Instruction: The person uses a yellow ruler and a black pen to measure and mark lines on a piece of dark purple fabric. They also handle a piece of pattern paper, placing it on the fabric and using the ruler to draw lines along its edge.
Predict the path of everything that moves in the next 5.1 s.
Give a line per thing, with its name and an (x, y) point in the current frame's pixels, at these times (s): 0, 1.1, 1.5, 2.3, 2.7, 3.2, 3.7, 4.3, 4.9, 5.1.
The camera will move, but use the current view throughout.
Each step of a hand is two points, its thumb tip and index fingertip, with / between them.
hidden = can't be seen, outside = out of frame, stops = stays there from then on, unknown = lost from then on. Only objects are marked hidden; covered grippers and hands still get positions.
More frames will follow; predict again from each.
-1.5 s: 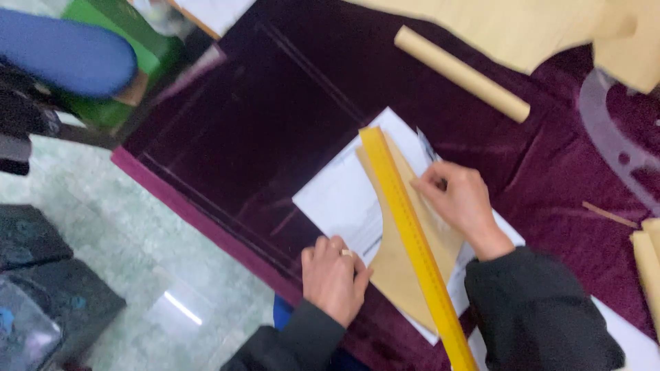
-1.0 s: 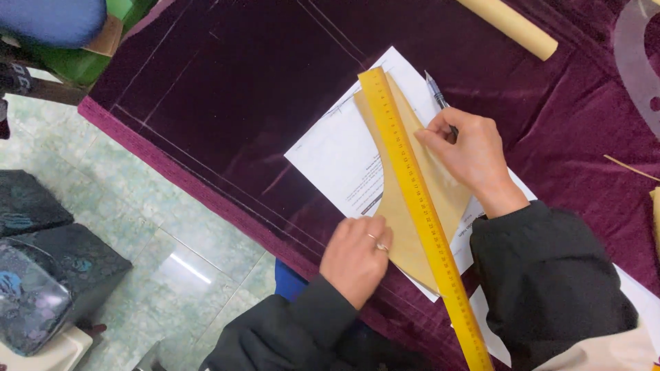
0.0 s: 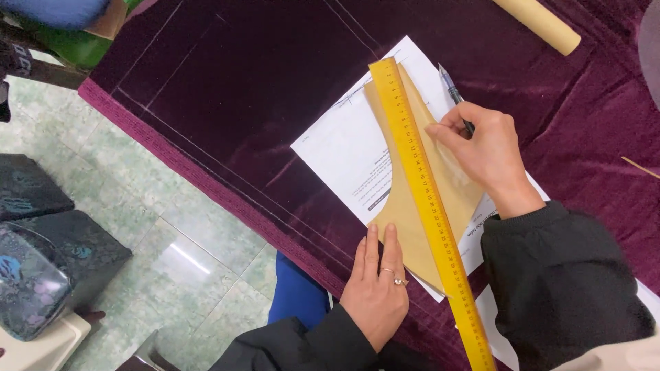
small curved tan pattern paper: (425, 191) (423, 191) (422, 192) (427, 183) (426, 174) (426, 168) (424, 165) stops
left hand: (406, 274)/(398, 241) (407, 250)/(400, 238) (405, 251)/(397, 239) (393, 172)/(385, 108) (395, 171)/(383, 106) (393, 169)/(384, 107) (391, 166)/(385, 110) (391, 169)/(385, 108) (409, 181)/(378, 104) (404, 188)/(377, 103)
right hand: (429, 126)/(443, 135) (416, 94)/(426, 108) (410, 94)/(420, 108) (411, 94)/(425, 106) (412, 89)/(425, 103) (411, 90)/(424, 101) (411, 90)/(426, 101) (411, 85)/(424, 99) (413, 94)/(420, 97) (408, 93)/(415, 98)

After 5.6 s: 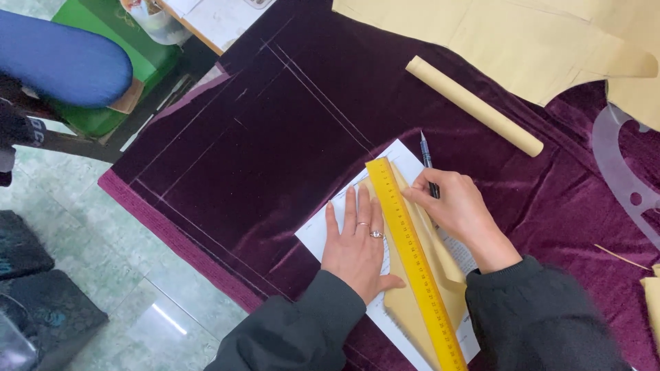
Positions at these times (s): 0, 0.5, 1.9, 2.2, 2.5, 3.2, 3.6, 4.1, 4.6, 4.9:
small curved tan pattern paper: (419, 262) (418, 264) (419, 270) (423, 272) (419, 270) (420, 273) (420, 273) (421, 274) stops
left hand: (406, 282)/(379, 200) (406, 283)/(379, 200) (392, 301)/(397, 281) (403, 332)/(395, 331) outside/(405, 346) outside/(408, 337) outside/(406, 334) outside/(407, 335) outside/(405, 337) (427, 369)/(407, 338)
right hand: (402, 192)/(413, 198) (404, 191)/(415, 199) (450, 266)/(458, 257) (446, 264)/(455, 256) (439, 260)/(456, 259) (436, 260)/(452, 256) (434, 257)/(443, 263) (432, 256)/(449, 268) (432, 258)/(441, 262) (436, 259)/(447, 267)

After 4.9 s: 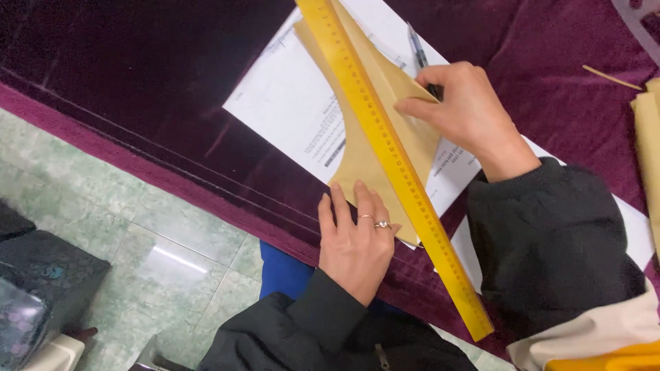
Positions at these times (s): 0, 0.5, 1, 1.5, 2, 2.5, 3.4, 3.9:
black pen: (422, 60) (422, 60) (422, 60) (422, 60) (422, 60) (422, 60) (492, 188) (518, 144)
left hand: (399, 221)/(373, 194) (403, 232)/(376, 190) (405, 232)/(377, 189) (403, 226)/(378, 187) (396, 221)/(381, 187) (409, 235)/(380, 186) (418, 240)/(385, 185) (413, 235)/(388, 187)
right hand: (398, 103)/(412, 110) (393, 101)/(407, 103) (393, 100)/(404, 101) (392, 98)/(408, 103) (405, 97)/(427, 107) (399, 98)/(422, 107) (475, 200)/(464, 196) (469, 165)/(468, 163)

